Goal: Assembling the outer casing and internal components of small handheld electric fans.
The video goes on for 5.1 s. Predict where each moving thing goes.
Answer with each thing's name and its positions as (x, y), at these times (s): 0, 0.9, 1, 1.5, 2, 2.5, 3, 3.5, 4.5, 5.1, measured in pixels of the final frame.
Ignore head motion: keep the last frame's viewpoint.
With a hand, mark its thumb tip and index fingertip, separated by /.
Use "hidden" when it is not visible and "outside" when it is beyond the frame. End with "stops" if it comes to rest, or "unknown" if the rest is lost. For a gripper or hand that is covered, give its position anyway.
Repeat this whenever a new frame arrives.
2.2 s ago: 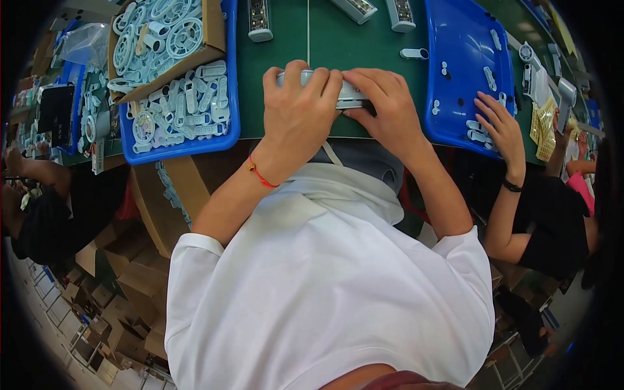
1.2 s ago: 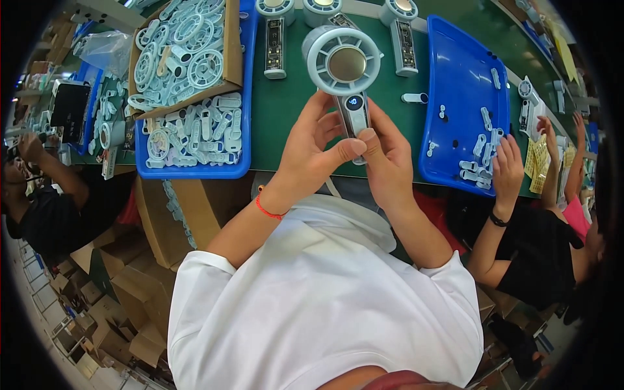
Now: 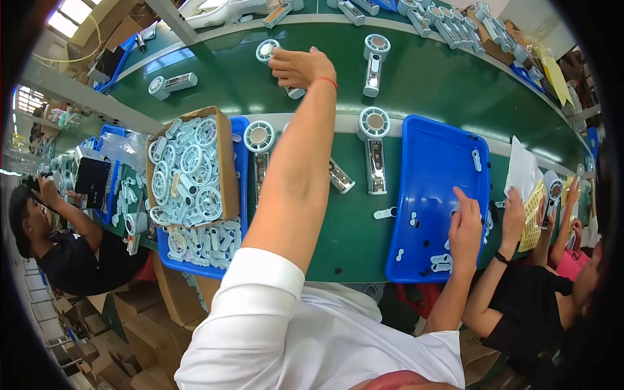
light blue handheld fan: (281, 68) (251, 199) (274, 237) (306, 223) (322, 221) (324, 222) (329, 224) (334, 226) (314, 246) (319, 244)
small oblong button cover: hidden (340, 238) (342, 242) (329, 245) (331, 246) (330, 246) (327, 242) (332, 250) hidden hidden
left hand: (309, 49)/(277, 53) (280, 238)/(272, 196) (288, 271)/(287, 238) (327, 262)/(307, 217) (336, 261)/(308, 217) (333, 257)/(312, 215) (328, 256)/(331, 223) (332, 263)/(330, 218) (317, 267)/(315, 242) (319, 256)/(317, 234)
right hand: (458, 213)/(462, 192) (341, 248)/(339, 236) (351, 245)/(346, 236) (331, 250)/(329, 228) (335, 248)/(338, 232) (331, 248)/(338, 238) (327, 245)/(332, 220) (324, 260)/(323, 227) (331, 255)/(320, 226) (337, 257)/(327, 236)

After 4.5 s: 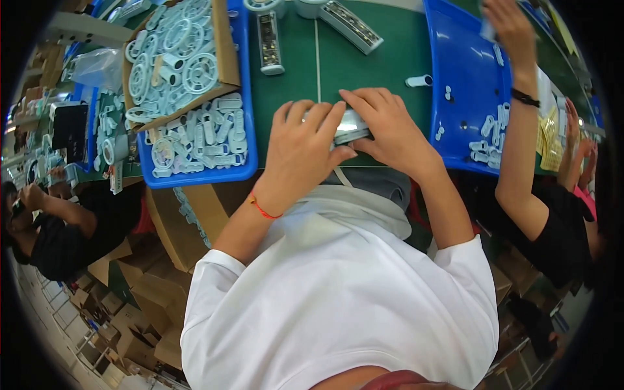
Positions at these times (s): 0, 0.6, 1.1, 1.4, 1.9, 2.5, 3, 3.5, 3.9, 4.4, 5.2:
light blue handheld fan: (339, 125) (345, 121) (371, 77) (368, 53) outside outside hidden hidden hidden hidden hidden
light blue handheld fan: hidden hidden hidden hidden outside outside outside (314, 91) (322, 81) (340, 81) (342, 88)
small oblong button cover: hidden hidden (372, 94) (371, 68) hidden hidden hidden hidden hidden hidden hidden
small oblong button cover: hidden hidden hidden hidden hidden hidden (490, 118) (372, 111) (388, 95) (360, 105) (356, 112)
left hand: (346, 149)/(344, 110) (347, 135)/(347, 98) (376, 104)/(365, 71) (374, 79)/(361, 44) outside outside outside (344, 123)/(328, 103) (343, 112)/(320, 79) (364, 130)/(333, 77) (354, 128)/(331, 84)
right hand: (360, 138)/(346, 97) (367, 140)/(357, 107) (395, 117)/(394, 87) (453, 148)/(452, 118) (434, 150)/(436, 134) (482, 115)/(483, 109) (491, 127)/(488, 105) (377, 124)/(363, 103) (384, 106)/(377, 78) (359, 116)/(360, 94) (356, 113)/(362, 103)

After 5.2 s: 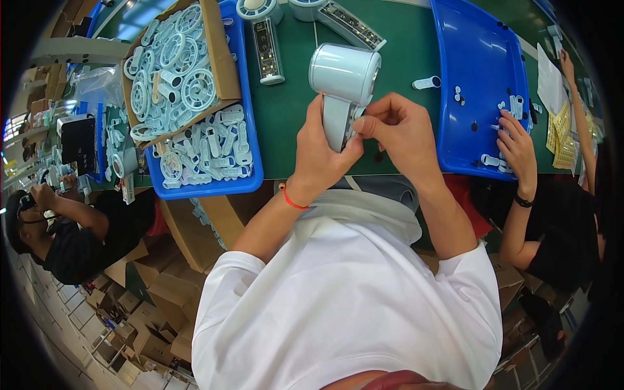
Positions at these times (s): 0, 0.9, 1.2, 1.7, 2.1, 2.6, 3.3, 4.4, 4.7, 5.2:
light blue handheld fan: (343, 93) (420, 118) (387, 98) (342, 118) (342, 120) (326, 104) (309, 66) outside stops
light blue handheld fan: outside outside outside outside outside outside outside outside outside (302, 94)
small oblong button cover: (357, 120) hidden hidden hidden hidden (343, 132) (314, 93) outside hidden hidden
small oblong button cover: hidden hidden hidden hidden hidden hidden hidden (501, 108) (471, 82) (378, 115)
left hand: (356, 136)/(330, 91) (320, 126)/(311, 108) (348, 165)/(352, 169) (341, 136)/(343, 103) (346, 139)/(346, 110) (346, 159)/(319, 105) (343, 96)/(317, 76) outside outside (314, 118)/(314, 107)
right hand: (357, 122)/(364, 110) (376, 111)/(381, 89) (347, 109)/(351, 97) (364, 136)/(352, 100) (363, 139)/(354, 105) (346, 143)/(332, 112) (360, 149)/(355, 108) (507, 115)/(505, 96) (472, 86)/(474, 61) (396, 121)/(381, 107)

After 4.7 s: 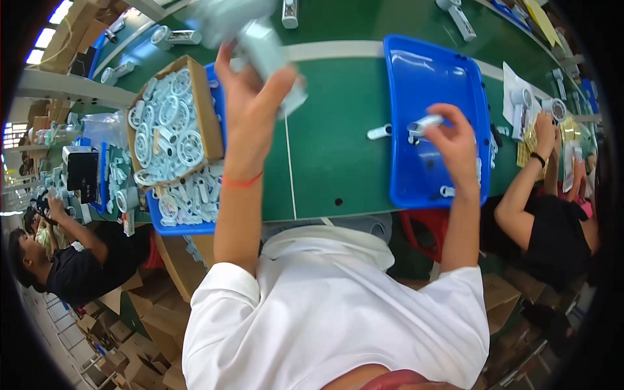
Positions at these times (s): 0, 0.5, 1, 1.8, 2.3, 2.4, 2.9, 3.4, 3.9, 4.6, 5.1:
light blue handheld fan: (253, 44) (266, 161) (308, 148) (321, 148) (325, 154) (322, 152) (340, 149) (308, 179) (310, 178) (270, 65) outside
small oblong button cover: (425, 125) (341, 166) (330, 169) (332, 169) (332, 171) (327, 168) hidden hidden hidden (273, 74) hidden
left hand: (286, 63)/(260, 42) (283, 174)/(285, 162) (338, 196)/(305, 141) (333, 183)/(312, 144) (329, 186)/(330, 169) (327, 185)/(328, 168) (300, 174)/(298, 163) (318, 198)/(315, 160) (318, 186)/(316, 163) (296, 81)/(283, 79) outside
right hand: (426, 129)/(428, 105) (358, 169)/(343, 159) (332, 175)/(332, 157) (330, 171)/(338, 162) (327, 171)/(323, 147) (323, 169)/(321, 148) (321, 157)/(322, 148) (332, 184)/(318, 151) (337, 185)/(323, 161) (415, 138)/(414, 122) (472, 145)/(474, 124)

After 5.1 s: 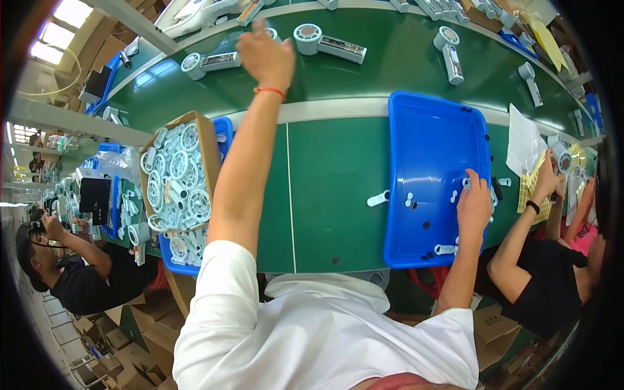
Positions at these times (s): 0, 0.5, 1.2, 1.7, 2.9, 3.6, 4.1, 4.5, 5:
light blue handheld fan: (329, 44) (347, 47) (306, 213) (311, 204) (325, 204) (376, 209) (378, 225) (340, 203) (301, 232)
light blue handheld fan: (210, 64) (210, 64) (210, 64) (210, 64) (210, 64) (210, 64) (324, 39) (286, 119) (282, 185)
small oblong button cover: (467, 183) (348, 235) (342, 222) (329, 232) (330, 228) hidden hidden hidden hidden
left hand: (301, 43)/(274, 32) (343, 30)/(333, 20) (295, 243)/(268, 203) (329, 252)/(303, 199) (330, 244)/(311, 204) (351, 232)/(349, 197) (349, 35)/(340, 39) (299, 160)/(291, 132) (307, 252)/(309, 227)
right hand: (468, 192)/(471, 171) (357, 239)/(349, 227) (347, 224)/(340, 206) (331, 238)/(331, 217) (329, 233)/(336, 222) (357, 236)/(361, 194) (360, 253)/(359, 219) (329, 232)/(324, 192) (314, 249)/(306, 221)

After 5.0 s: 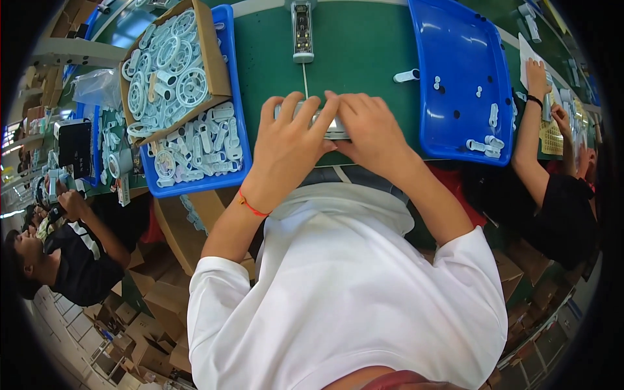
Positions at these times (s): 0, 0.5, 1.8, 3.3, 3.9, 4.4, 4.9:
light blue handheld fan: (320, 119) (323, 119) (326, 122) (353, 99) (322, 114) (325, 113) outside
left hand: (330, 140)/(335, 101) (323, 129)/(328, 107) (328, 139)/(330, 111) (305, 138)/(304, 136) (335, 133)/(335, 103) (332, 127)/(313, 92) outside
right hand: (337, 140)/(329, 100) (344, 139)/(340, 103) (348, 138)/(338, 108) (331, 126)/(333, 102) (348, 130)/(347, 102) (348, 132)/(346, 98) (457, 89)/(462, 75)

